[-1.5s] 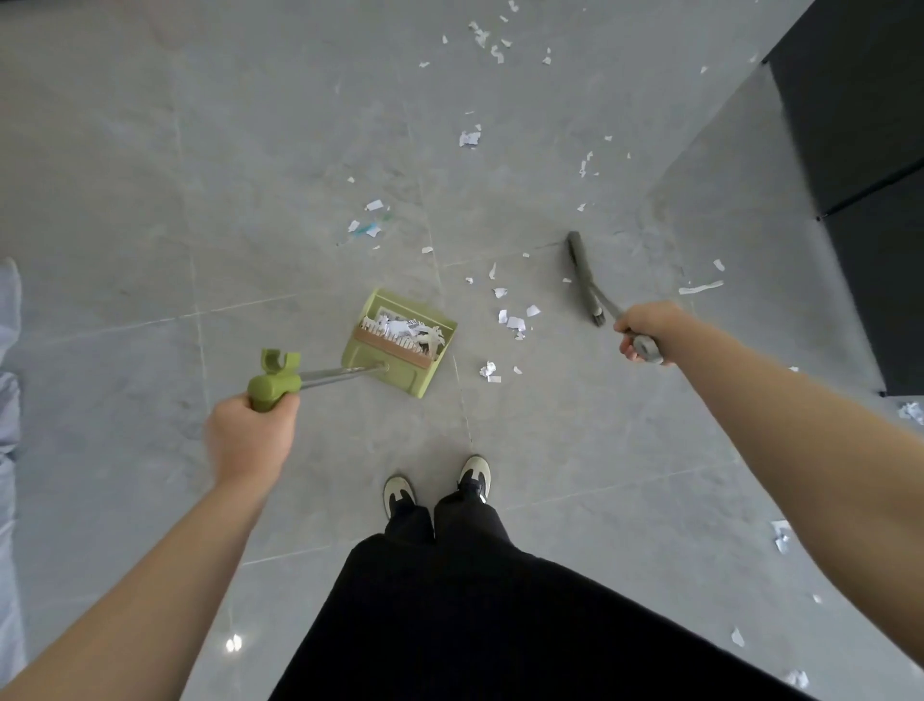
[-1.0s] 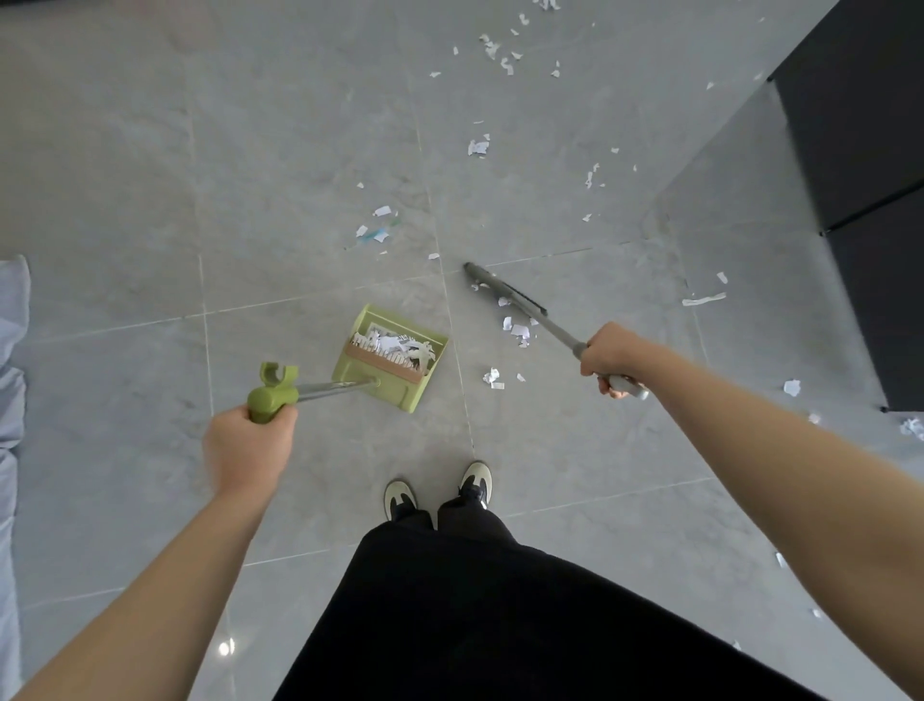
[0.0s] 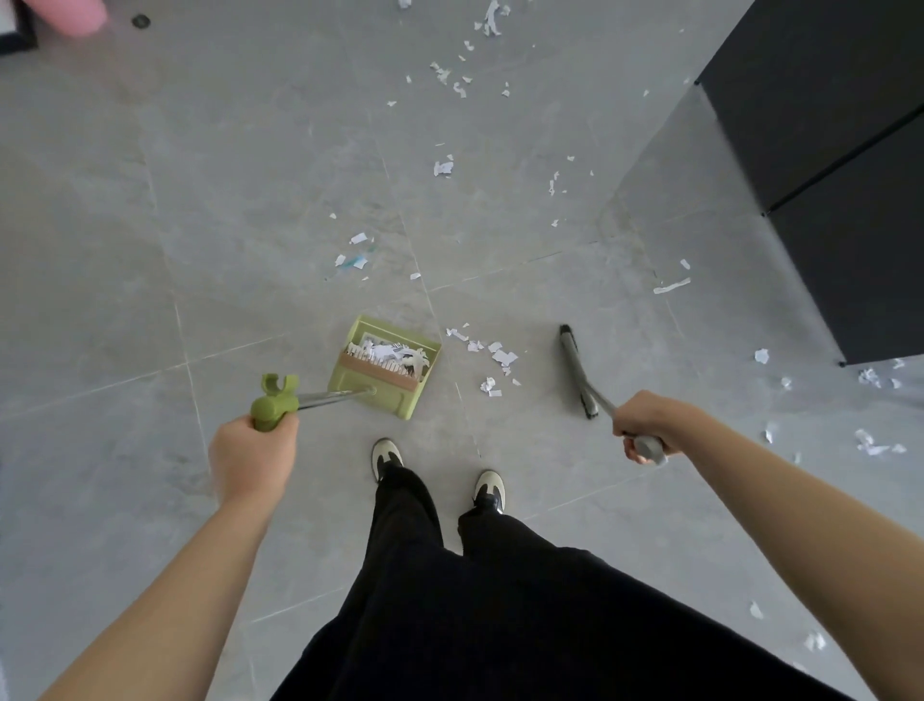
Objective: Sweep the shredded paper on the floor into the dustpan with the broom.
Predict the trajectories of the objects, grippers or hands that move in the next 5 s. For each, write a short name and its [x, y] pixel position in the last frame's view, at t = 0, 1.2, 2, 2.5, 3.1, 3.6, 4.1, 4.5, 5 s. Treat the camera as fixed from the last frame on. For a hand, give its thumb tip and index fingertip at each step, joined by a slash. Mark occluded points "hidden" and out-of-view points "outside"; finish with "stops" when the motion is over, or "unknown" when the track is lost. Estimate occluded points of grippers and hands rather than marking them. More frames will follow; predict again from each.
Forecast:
green long-handled dustpan: [378, 386] [269, 355] [314, 351] [312, 346] [324, 343] [314, 346] [281, 342] [241, 341] [200, 332]
gray broom: [588, 384] [417, 325] [438, 298] [451, 288] [399, 318] [367, 343] [349, 315] [364, 317] [344, 302]
shredded white paper: [390, 356] [288, 331] [335, 332] [335, 327] [345, 321] [332, 319] [294, 315] [255, 315] [212, 304]
left hand: [288, 410]/[281, 445] [196, 371]/[181, 392] [251, 359]/[232, 377] [253, 354]/[235, 372] [269, 351]/[255, 368] [258, 360]/[245, 379] [225, 366]/[210, 387] [181, 362]/[170, 383] [127, 358]/[122, 386]
right hand: [631, 433]/[625, 433] [450, 361]/[454, 354] [481, 347]/[484, 344] [499, 345]/[502, 343] [458, 385]/[461, 382] [446, 406]/[446, 407] [434, 388]/[437, 386] [415, 380]/[418, 382] [366, 343]/[365, 336]

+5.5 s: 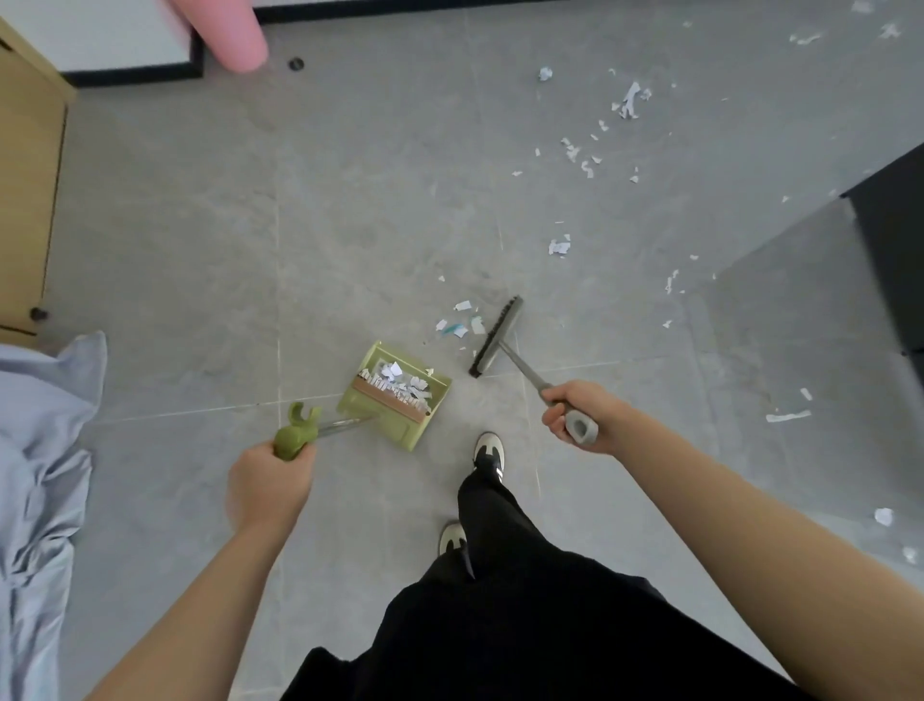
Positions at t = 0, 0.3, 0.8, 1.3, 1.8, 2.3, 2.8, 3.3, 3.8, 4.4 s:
green long-handled dustpan: [387, 411] [386, 373] [335, 338] [318, 302] [335, 284] [412, 244] [483, 205] [506, 206] [514, 210] [520, 214]
gray broom: [510, 353] [491, 317] [438, 306] [424, 246] [454, 248] [544, 173] [636, 140] [612, 163] [672, 178] [751, 201]
shredded white paper: [399, 383] [396, 346] [353, 314] [335, 279] [354, 265] [431, 227] [496, 188] [521, 189] [532, 194] [537, 199]
left hand: [306, 440]/[298, 474] [304, 408]/[300, 433] [264, 372]/[253, 395] [247, 336]/[234, 357] [265, 311]/[250, 330] [345, 262]/[333, 276] [417, 235]/[412, 242] [442, 220]/[439, 229] [445, 220]/[441, 229] [450, 221]/[445, 229]
right hand: [544, 401]/[546, 394] [556, 371]/[557, 369] [521, 330]/[520, 324] [501, 276]/[503, 271] [515, 267]/[512, 264] [611, 214]/[617, 207] [662, 173]/[667, 168] [670, 199]/[677, 198] [738, 225]/[739, 222] [781, 240]/[785, 233]

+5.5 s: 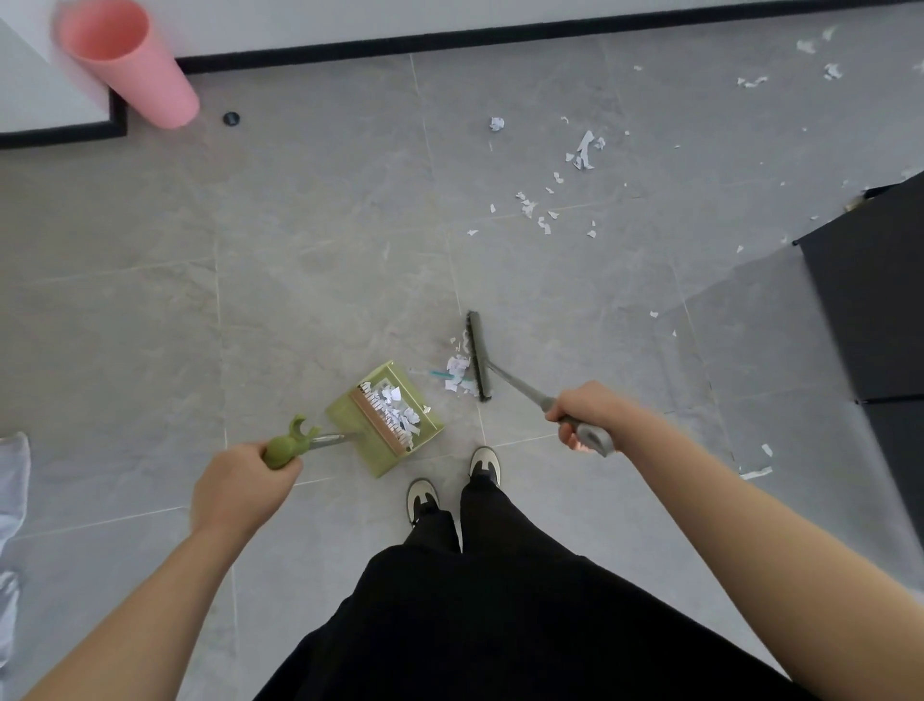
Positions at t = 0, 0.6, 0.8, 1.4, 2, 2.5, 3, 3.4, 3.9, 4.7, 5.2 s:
green long-handled dustpan: [371, 431] [364, 439] [365, 437] [375, 425] [354, 420] [287, 417] [287, 356] [370, 268] [465, 183] [507, 106] [471, 81]
gray broom: [500, 371] [521, 350] [508, 362] [442, 419] [437, 395] [424, 402] [430, 359] [501, 251] [589, 162] [693, 194] [598, 103]
shredded white paper: [391, 409] [382, 416] [383, 414] [389, 401] [371, 394] [300, 390] [295, 329] [375, 242] [473, 160] [521, 92] [485, 68]
left hand: [290, 462]/[275, 488] [291, 462]/[280, 485] [293, 451]/[281, 479] [319, 445]/[307, 473] [290, 452]/[279, 483] [216, 451]/[212, 484] [217, 396]/[214, 423] [292, 305]/[295, 330] [391, 201]/[384, 228] [433, 96]/[416, 118] [406, 64]/[384, 87]
right hand: [556, 424]/[557, 418] [578, 412]/[577, 409] [576, 429]/[575, 425] [534, 482]/[531, 478] [536, 468]/[531, 465] [514, 453]/[514, 448] [537, 384]/[531, 385] [595, 269]/[594, 265] [657, 217]/[656, 219] [707, 242]/[709, 230] [626, 147]/[632, 136]

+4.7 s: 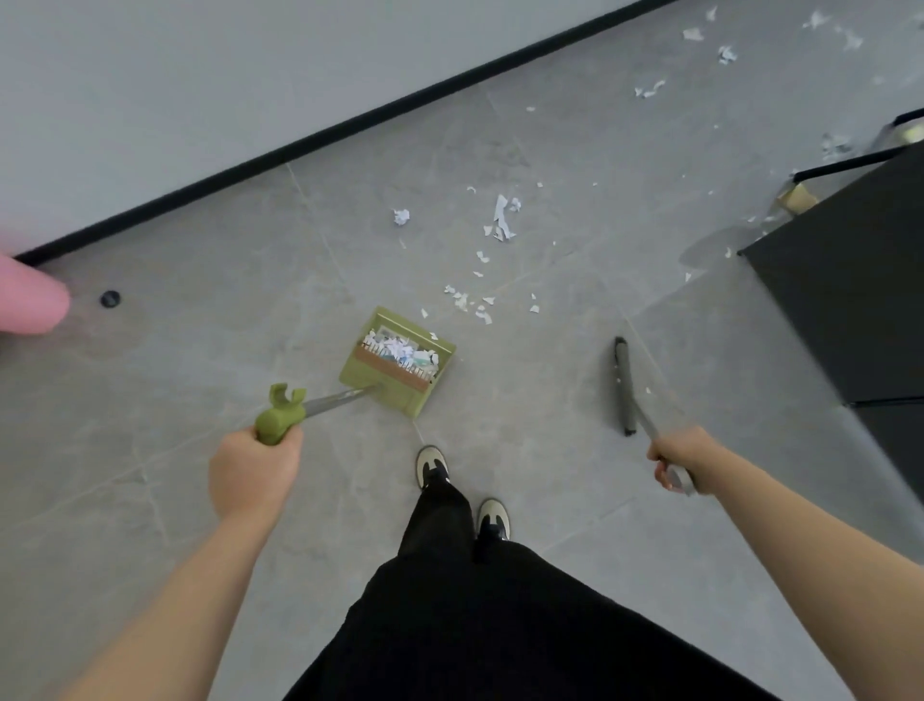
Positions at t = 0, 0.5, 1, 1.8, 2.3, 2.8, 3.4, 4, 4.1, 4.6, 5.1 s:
green long-handled dustpan: [390, 377] [338, 356] [318, 327] [392, 196] [415, 131] [398, 138] [337, 188] [294, 244] [290, 246] [292, 278] [276, 319]
gray broom: [635, 405] [496, 328] [539, 278] [535, 150] [570, 88] [540, 78] [430, 110] [421, 177] [432, 169] [473, 189] [453, 250]
shredded white paper: [401, 353] [350, 334] [331, 303] [398, 171] [421, 110] [402, 117] [341, 167] [302, 221] [299, 222] [300, 254] [286, 295]
left hand: [294, 420]/[282, 450] [248, 387]/[231, 417] [232, 359]/[220, 386] [311, 218]/[299, 248] [340, 154]/[334, 187] [329, 172]/[321, 194] [260, 238]/[255, 246] [216, 281]/[207, 300] [211, 278]/[203, 307] [199, 329]/[191, 346] [193, 364]/[185, 386]
right hand: [667, 466]/[667, 465] [543, 378]/[547, 371] [567, 328]/[568, 317] [573, 179]/[572, 163] [601, 123]/[602, 105] [567, 107]/[561, 102] [494, 138]/[493, 137] [516, 179]/[516, 185] [516, 186]/[518, 192] [531, 228]/[537, 234] [515, 289]/[510, 289]

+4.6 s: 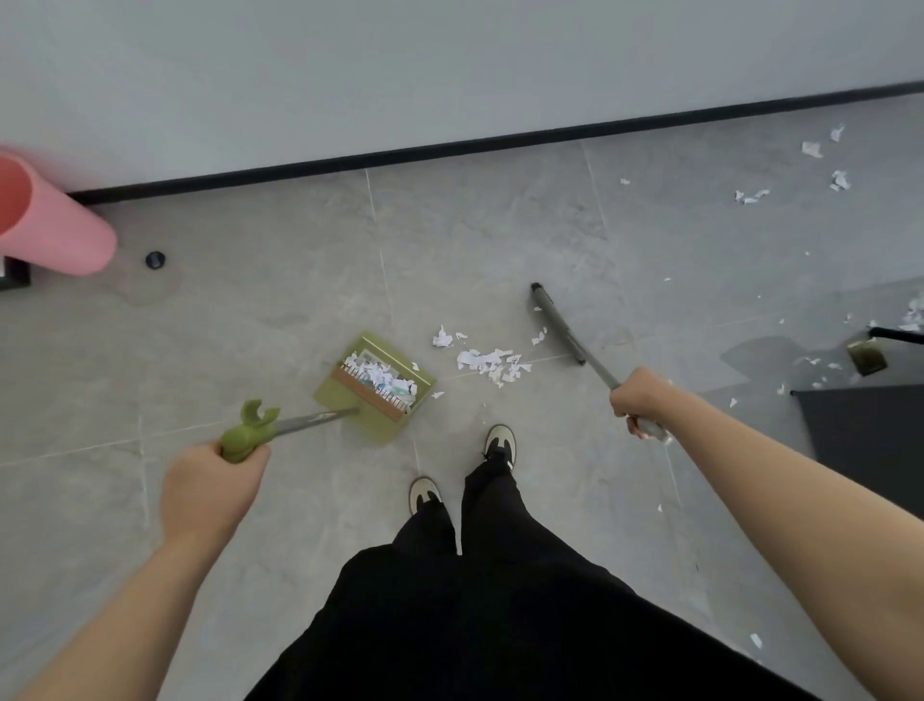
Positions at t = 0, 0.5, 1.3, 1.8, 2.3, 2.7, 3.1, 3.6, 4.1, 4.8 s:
green long-handled dustpan: [367, 402] [340, 448] [330, 492] [328, 503] [319, 499] [322, 509] [316, 523] [313, 531] [332, 503] [327, 498]
gray broom: [576, 344] [540, 410] [453, 435] [509, 392] [472, 369] [456, 395] [485, 389] [503, 403] [417, 470] [415, 447]
shredded white paper: [381, 377] [357, 423] [347, 464] [341, 475] [334, 471] [337, 481] [331, 493] [328, 503] [347, 473] [346, 470]
left hand: [260, 445]/[248, 473] [243, 484]/[230, 515] [246, 527]/[235, 556] [237, 556]/[228, 594] [242, 567]/[231, 604] [245, 570]/[238, 603] [240, 584]/[228, 622] [244, 572]/[240, 600] [279, 532]/[276, 560] [254, 548]/[250, 574]
right hand: [627, 409]/[633, 422] [595, 480]/[590, 480] [515, 482]/[520, 478] [555, 442]/[555, 438] [540, 431]/[542, 427] [555, 439]/[551, 431] [586, 447]/[583, 441] [573, 464]/[573, 460] [526, 538]/[521, 530] [528, 517]/[524, 509]

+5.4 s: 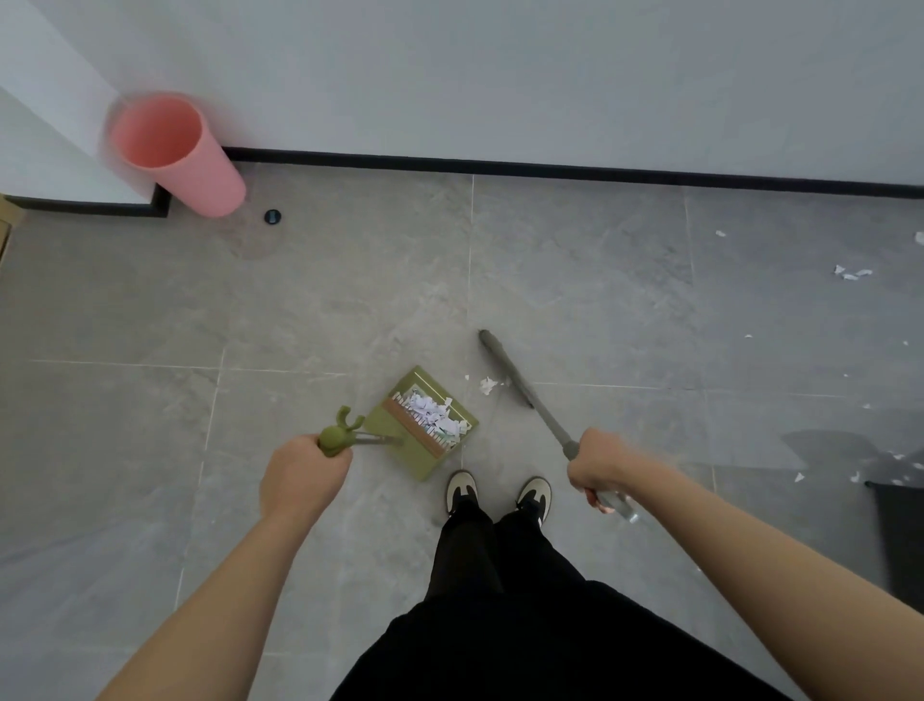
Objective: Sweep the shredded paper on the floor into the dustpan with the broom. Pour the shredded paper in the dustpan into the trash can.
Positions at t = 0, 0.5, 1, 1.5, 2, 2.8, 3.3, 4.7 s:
green long-handled dustpan: [411, 435] [413, 420] [405, 358] [411, 232] [381, 96] outside outside outside
gray broom: [528, 395] [478, 426] [468, 340] [477, 188] [443, 13] outside outside outside
shredded white paper: [433, 415] [431, 394] [414, 332] [414, 203] [380, 66] outside outside outside
left hand: [342, 453]/[337, 472] [356, 440]/[350, 463] [333, 366]/[328, 383] [339, 227]/[329, 261] [289, 95]/[293, 134] outside outside outside
right hand: [584, 478]/[586, 481] [568, 498]/[563, 499] [575, 393]/[565, 394] [589, 219]/[580, 225] [554, 26]/[547, 41] outside outside outside

